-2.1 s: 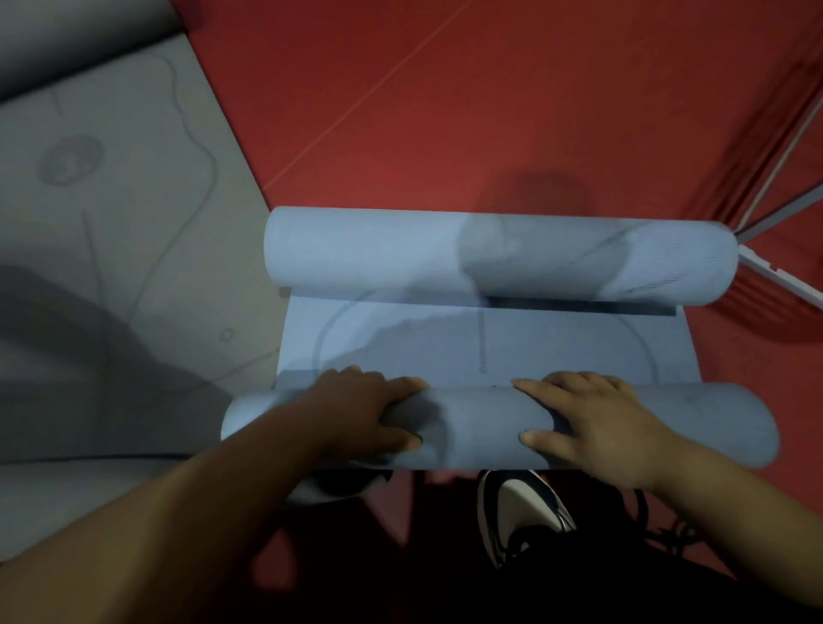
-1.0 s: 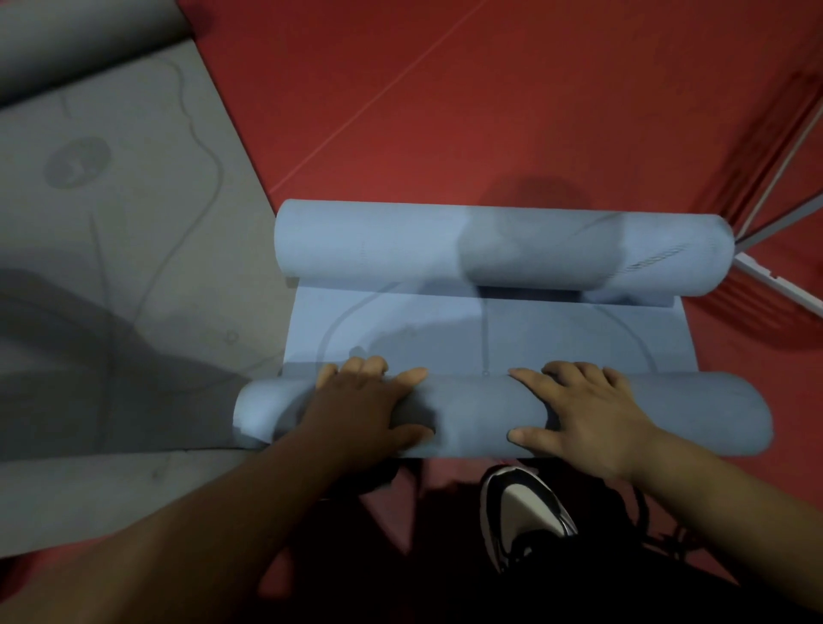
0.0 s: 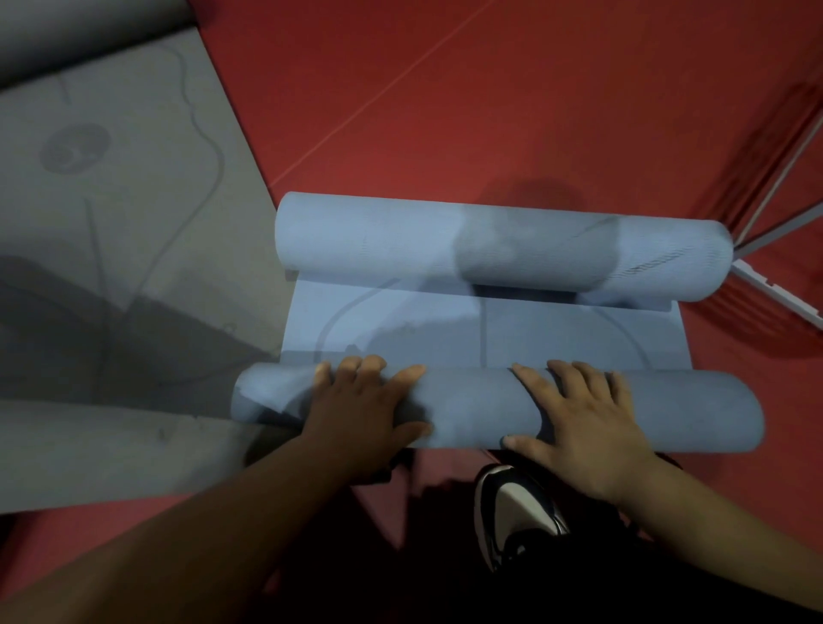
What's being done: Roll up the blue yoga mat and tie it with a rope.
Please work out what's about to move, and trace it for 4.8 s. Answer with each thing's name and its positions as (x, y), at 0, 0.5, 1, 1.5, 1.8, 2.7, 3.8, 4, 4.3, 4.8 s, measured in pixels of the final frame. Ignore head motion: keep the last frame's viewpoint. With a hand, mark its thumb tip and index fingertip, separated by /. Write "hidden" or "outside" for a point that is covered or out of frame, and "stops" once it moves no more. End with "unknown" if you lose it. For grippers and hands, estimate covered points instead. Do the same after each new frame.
blue yoga mat: (495, 344) (499, 340) (498, 333) (498, 329) (499, 326) (501, 316) (503, 309) (504, 310) (506, 316) (491, 301)
left hand: (426, 430)/(412, 376) (422, 437)/(410, 372) (427, 409)/(417, 339) (424, 410)/(413, 341) (426, 402)/(415, 331) (415, 392)/(406, 324) (399, 402)/(397, 317) (406, 368)/(406, 303) (410, 400)/(406, 324) (418, 371)/(406, 301)
right hand: (507, 436)/(519, 368) (511, 421)/(518, 353) (509, 418)/(525, 357) (512, 403)/(527, 342) (515, 400)/(533, 343) (520, 376)/(531, 323) (529, 362)/(530, 299) (527, 365)/(530, 302) (528, 378)/(532, 309) (524, 348)/(529, 296)

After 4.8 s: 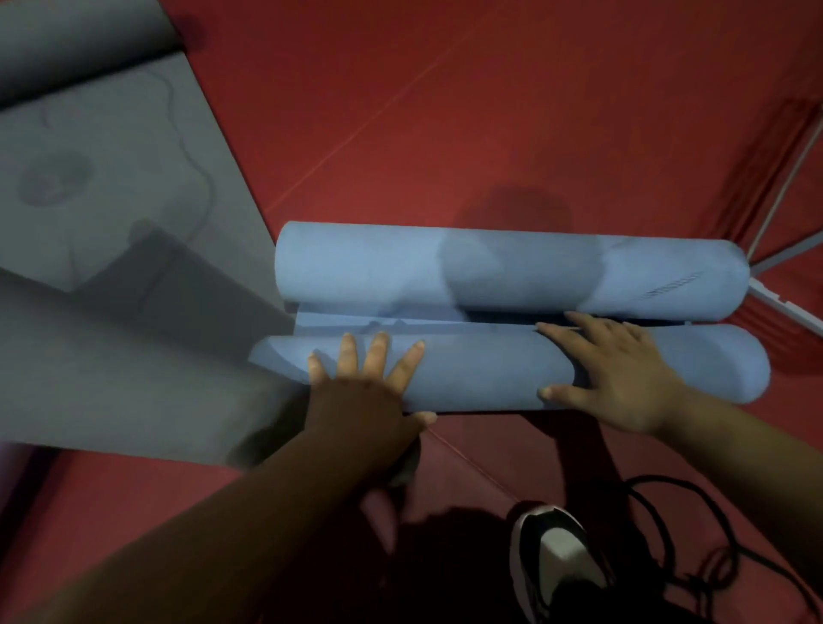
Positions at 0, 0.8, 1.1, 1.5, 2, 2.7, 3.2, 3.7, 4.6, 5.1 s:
blue yoga mat: (508, 333) (507, 296) (506, 291) (504, 291) (501, 291) (515, 332) (518, 328) (519, 318) (517, 293) (517, 290)
left hand: (434, 411)/(418, 336) (423, 393)/(414, 311) (428, 366)/(416, 297) (428, 354)/(419, 284) (409, 379)/(412, 296) (409, 402)/(421, 326) (434, 399)/(423, 326) (432, 376)/(418, 308) (430, 327)/(408, 296) (428, 328)/(424, 304)
right hand: (547, 384)/(544, 323) (527, 304)/(548, 261) (526, 309)/(541, 269) (524, 366)/(534, 287) (525, 355)/(537, 282) (534, 411)/(538, 337) (524, 395)/(531, 319) (526, 320)/(545, 287) (535, 279)/(561, 251) (521, 298)/(543, 266)

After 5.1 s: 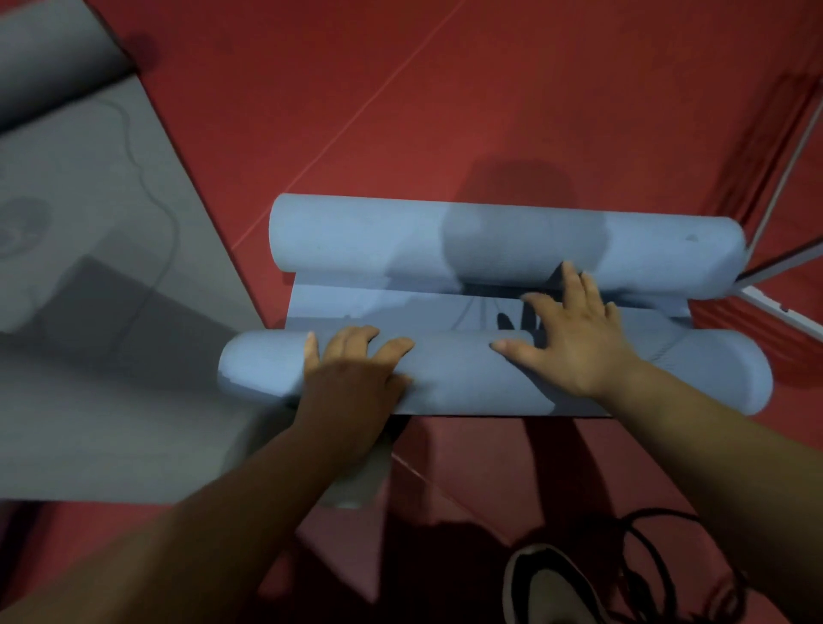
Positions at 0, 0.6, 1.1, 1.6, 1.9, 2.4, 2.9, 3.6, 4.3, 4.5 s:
blue yoga mat: (496, 328) (513, 337) (545, 385) (549, 398) (546, 389) (546, 373) (545, 367) (543, 360) stops
left hand: (404, 377)/(400, 347) (427, 418)/(409, 338) (448, 460)/(446, 381) (450, 467)/(446, 395) (451, 450)/(454, 399) (458, 426)/(454, 349) (432, 450)/(419, 364) (424, 430)/(413, 348) (416, 435)/(404, 345) (415, 435)/(405, 341)
right hand: (499, 341)/(525, 295) (527, 427)/(523, 340) (568, 481)/(560, 409) (555, 424)/(549, 373) (548, 392)/(553, 339) (552, 455)/(554, 358) (550, 431)/(549, 348) (549, 424)/(550, 334) (535, 438)/(547, 336) (535, 440)/(544, 342)

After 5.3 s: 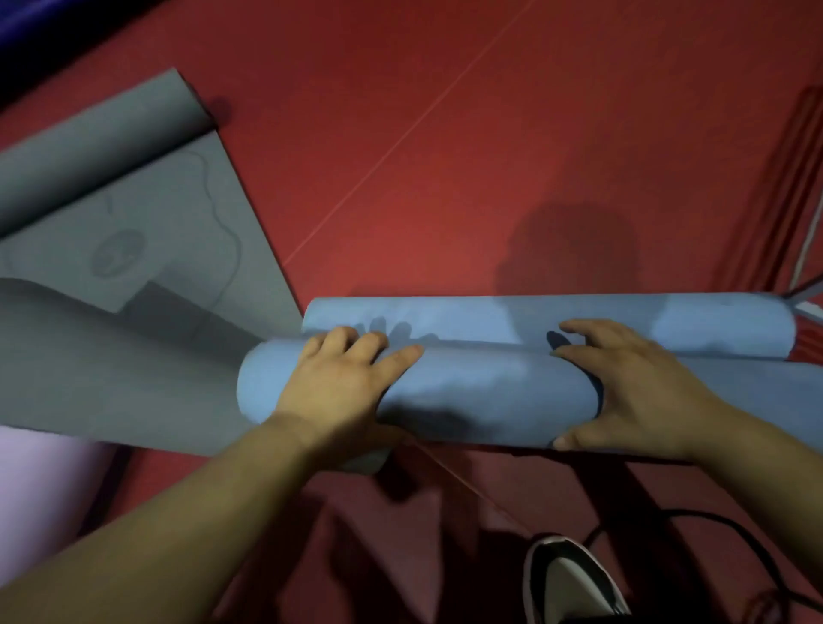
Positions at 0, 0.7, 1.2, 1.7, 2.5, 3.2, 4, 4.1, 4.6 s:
blue yoga mat: (534, 380) (531, 376) (530, 381) (525, 382) (527, 368) (528, 357) (543, 414) (544, 416) (539, 411)
left hand: (408, 440)/(408, 345) (425, 432)/(405, 354) (465, 362)/(438, 339) (467, 371)/(441, 312) (473, 362)/(448, 309) (462, 431)/(458, 325) (471, 478)/(463, 393) (476, 492)/(464, 398) (473, 480)/(442, 394)
right hand: (553, 450)/(545, 355) (516, 355)/(528, 326) (518, 361)/(530, 326) (562, 360)/(580, 309) (551, 360)/(570, 312) (547, 428)/(543, 330) (588, 496)/(556, 413) (581, 505)/(551, 408) (560, 474)/(541, 370)

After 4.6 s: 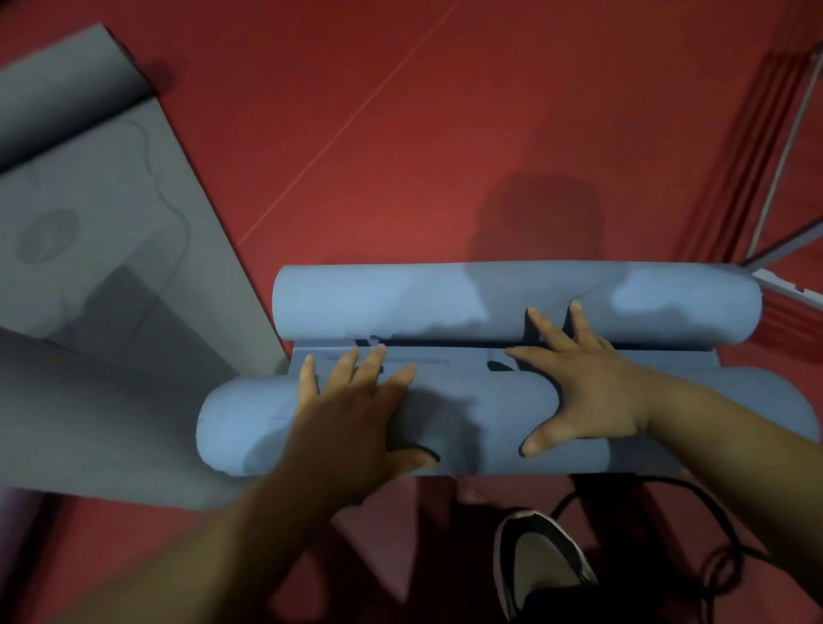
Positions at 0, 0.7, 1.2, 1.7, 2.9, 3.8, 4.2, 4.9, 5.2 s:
blue yoga mat: (505, 389) (498, 361) (500, 351) (500, 339) (499, 324) (518, 382) (518, 369) (518, 351) (518, 344)
left hand: (438, 463)/(406, 376) (444, 390)/(414, 325) (441, 367)/(413, 298) (452, 377)/(416, 300) (441, 393)/(433, 290) (444, 445)/(430, 339) (448, 422)/(431, 338) (452, 381)/(441, 290) (450, 360)/(432, 281)
right hand: (526, 451)/(508, 347) (507, 348)/(520, 303) (514, 334)/(522, 306) (507, 313)/(522, 279) (518, 387)/(498, 302) (502, 364)/(510, 330) (510, 330)/(516, 299) (502, 318)/(530, 257) (504, 310)/(533, 256)

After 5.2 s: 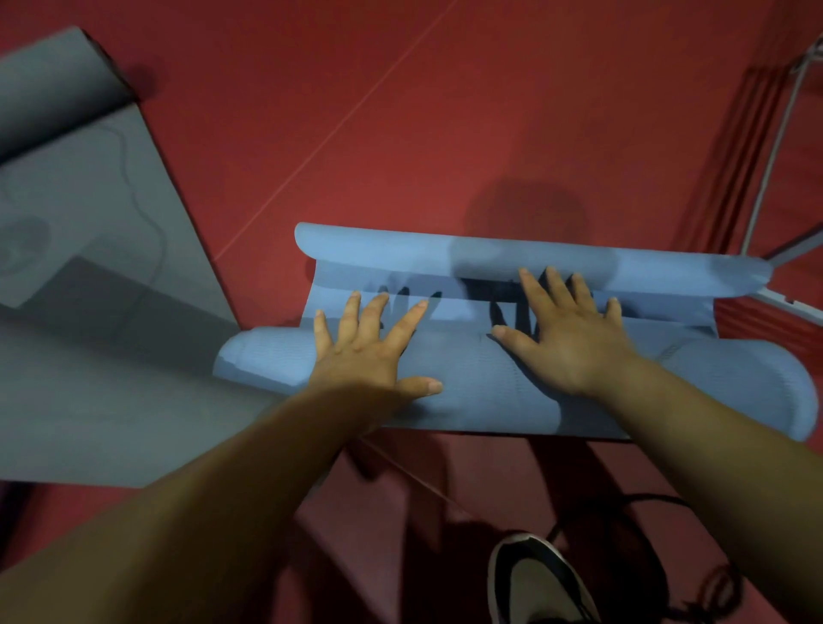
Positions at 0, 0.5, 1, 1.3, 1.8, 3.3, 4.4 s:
blue yoga mat: (512, 360) (511, 347) (513, 336) (513, 328) (513, 322) (524, 389) (521, 383)
left hand: (441, 378)/(422, 295) (439, 396)/(416, 315) (447, 366)/(416, 281) (448, 368)/(427, 289) (441, 382)/(428, 276) (447, 426)/(427, 308) (444, 410)/(422, 288)
right hand: (496, 325)/(526, 268) (500, 299)/(524, 251) (492, 297)/(518, 254) (490, 294)/(510, 249) (520, 388)/(512, 281) (507, 352)/(512, 307) (525, 344)/(541, 304)

